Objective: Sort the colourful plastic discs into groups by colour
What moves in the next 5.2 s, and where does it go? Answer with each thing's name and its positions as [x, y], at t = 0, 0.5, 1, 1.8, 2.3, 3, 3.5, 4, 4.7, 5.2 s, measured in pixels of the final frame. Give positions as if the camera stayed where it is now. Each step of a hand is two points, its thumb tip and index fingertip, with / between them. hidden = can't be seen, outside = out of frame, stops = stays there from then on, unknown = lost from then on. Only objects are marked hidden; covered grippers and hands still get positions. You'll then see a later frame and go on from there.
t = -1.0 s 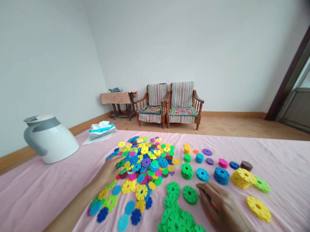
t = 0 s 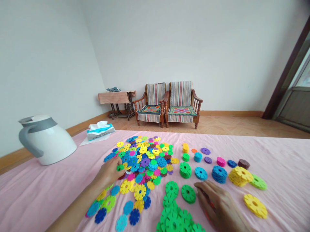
green plastic disc: [120, 168] [114, 166] [122, 171] [163, 208] [158, 208] stops
green plastic disc: hidden hidden hidden hidden hidden [99, 200] [101, 196] [99, 193] [161, 187] hidden
left hand: [123, 169]/[121, 168] [117, 168]/[116, 162] [129, 173]/[129, 167] [163, 224]/[170, 196] [122, 206]/[126, 179] [133, 155]/[134, 149] [99, 200]/[100, 191] [101, 193]/[97, 191] [168, 188]/[170, 184] [139, 170]/[138, 155]

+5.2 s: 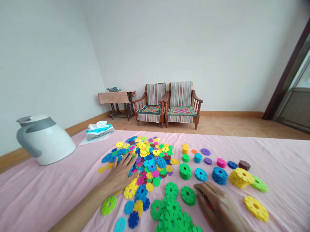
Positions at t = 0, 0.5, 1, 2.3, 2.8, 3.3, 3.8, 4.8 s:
green plastic disc: hidden hidden hidden [161, 190] [168, 210] hidden hidden hidden
left hand: [138, 171]/[137, 156] [147, 181]/[151, 164] [136, 173]/[136, 164] [158, 181]/[160, 184] [176, 208]/[178, 211] [149, 182]/[150, 164] [152, 165]/[150, 151] [147, 162]/[143, 150]

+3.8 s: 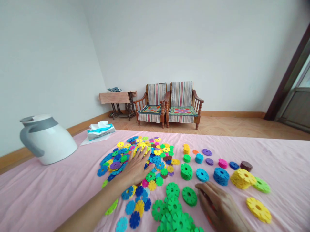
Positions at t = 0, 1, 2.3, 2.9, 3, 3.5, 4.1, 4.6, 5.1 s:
green plastic disc: hidden hidden [137, 167] [139, 164] [151, 171] [176, 210] hidden hidden hidden
green plastic disc: [151, 177] [151, 177] [151, 177] [151, 177] [151, 177] [151, 177] [151, 177] [149, 177] [182, 216]
left hand: [153, 165]/[151, 151] [148, 162]/[144, 150] [134, 171]/[138, 169] [140, 165]/[139, 167] [150, 173]/[148, 175] [180, 218]/[184, 213] [150, 182]/[153, 177] [149, 182]/[149, 174] [189, 220]/[186, 218]

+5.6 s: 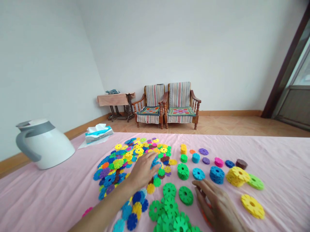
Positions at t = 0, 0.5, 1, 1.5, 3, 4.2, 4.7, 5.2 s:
green plastic disc: hidden hidden hidden [143, 155] [178, 195] [191, 215] stops
left hand: [162, 168]/[161, 158] [138, 175]/[141, 168] [143, 158]/[144, 157] [145, 154]/[145, 150] [176, 194]/[181, 189] [135, 196]/[137, 173] [124, 170]/[122, 160] [139, 203]/[146, 180]
right hand: [198, 191]/[192, 185] [197, 192]/[192, 186] [197, 192]/[192, 187] [197, 192]/[191, 187] [202, 186]/[197, 178] [200, 188]/[196, 180] stops

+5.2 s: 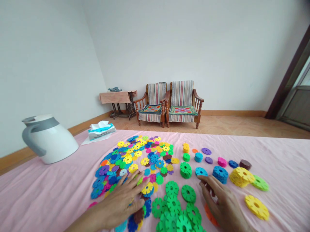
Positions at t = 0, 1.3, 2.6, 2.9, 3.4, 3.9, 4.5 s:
green plastic disc: hidden [115, 151] hidden [118, 151] [172, 196] hidden hidden
left hand: [142, 199]/[149, 177] [142, 157]/[141, 147] unknown

